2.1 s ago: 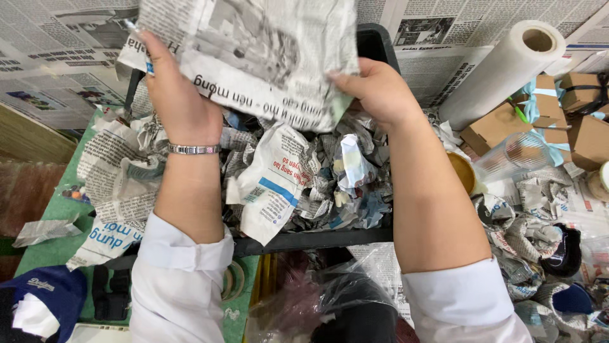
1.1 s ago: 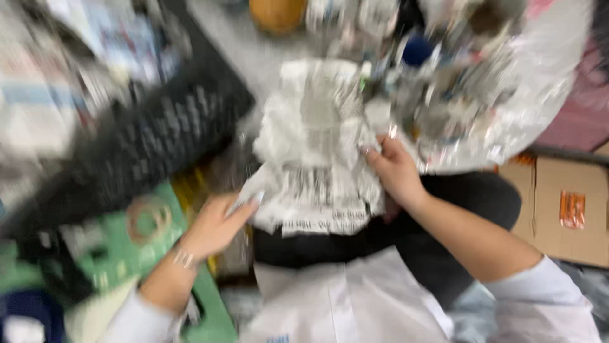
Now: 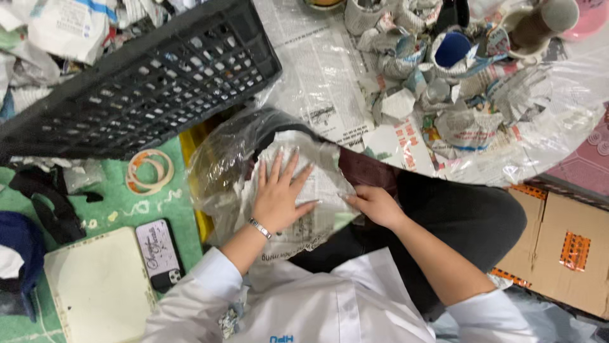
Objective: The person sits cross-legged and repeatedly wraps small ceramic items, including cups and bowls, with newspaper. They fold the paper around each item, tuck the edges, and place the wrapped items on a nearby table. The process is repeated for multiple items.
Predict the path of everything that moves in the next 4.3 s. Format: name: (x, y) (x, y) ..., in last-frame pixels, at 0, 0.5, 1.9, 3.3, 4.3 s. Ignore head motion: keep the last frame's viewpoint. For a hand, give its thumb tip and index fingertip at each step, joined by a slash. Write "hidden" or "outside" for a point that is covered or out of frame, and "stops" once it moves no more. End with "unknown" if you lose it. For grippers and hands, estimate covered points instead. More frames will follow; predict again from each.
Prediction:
newspaper sheet: (304, 195) (310, 207) hidden (299, 170) (310, 213)
pink ceramic cup: hidden hidden (588, 16) (327, 174) (323, 236)
left hand: (312, 203)/(309, 167) (318, 212)/(315, 186) unknown
right hand: (347, 199)/(349, 200) (342, 93)/(344, 90) (560, 26)/(587, 15) (343, 181)/(338, 176) (331, 268)/(327, 236)

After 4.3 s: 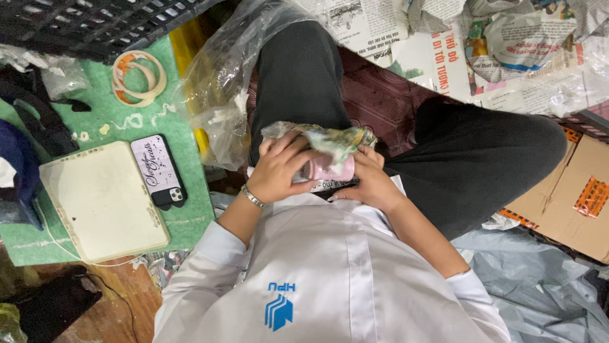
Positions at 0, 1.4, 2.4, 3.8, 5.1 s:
newspaper sheet: (319, 143) (310, 138) (298, 126) (294, 134) (318, 130)
pink ceramic cup: (330, 168) (328, 160) (304, 156) hidden hidden
left hand: (313, 182)/(312, 156) (318, 180)/(317, 174) (316, 193)/(305, 137) (275, 170)/(278, 159) (323, 163)/(309, 132)
right hand: (336, 200)/(334, 168) (336, 195)/(330, 159) (326, 155)/(326, 158) (336, 138)/(327, 150) (322, 184)/(323, 167)

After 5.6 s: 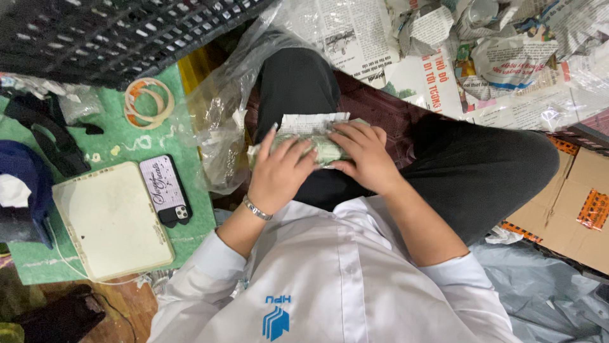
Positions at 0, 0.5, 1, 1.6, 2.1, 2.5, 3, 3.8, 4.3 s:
newspaper sheet: (312, 141) (309, 122) (333, 149) (353, 172) (351, 164) (350, 164) (346, 152) (342, 162) (335, 143)
left hand: (317, 168)/(314, 153) (322, 142)/(324, 107) (326, 142)/(332, 120) (363, 199)/(361, 177) (355, 191)/(352, 151) (351, 188)/(344, 151) (341, 164)/(332, 130) (343, 176)/(339, 142) (324, 147)/(348, 140)
right hand: (331, 170)/(331, 139) (330, 146)/(333, 108) (363, 142)/(348, 142) (379, 176)/(390, 173) (357, 195)/(366, 176) (355, 192)/(367, 171) (349, 166)/(365, 147) (342, 186)/(349, 172) (349, 191)/(338, 159)

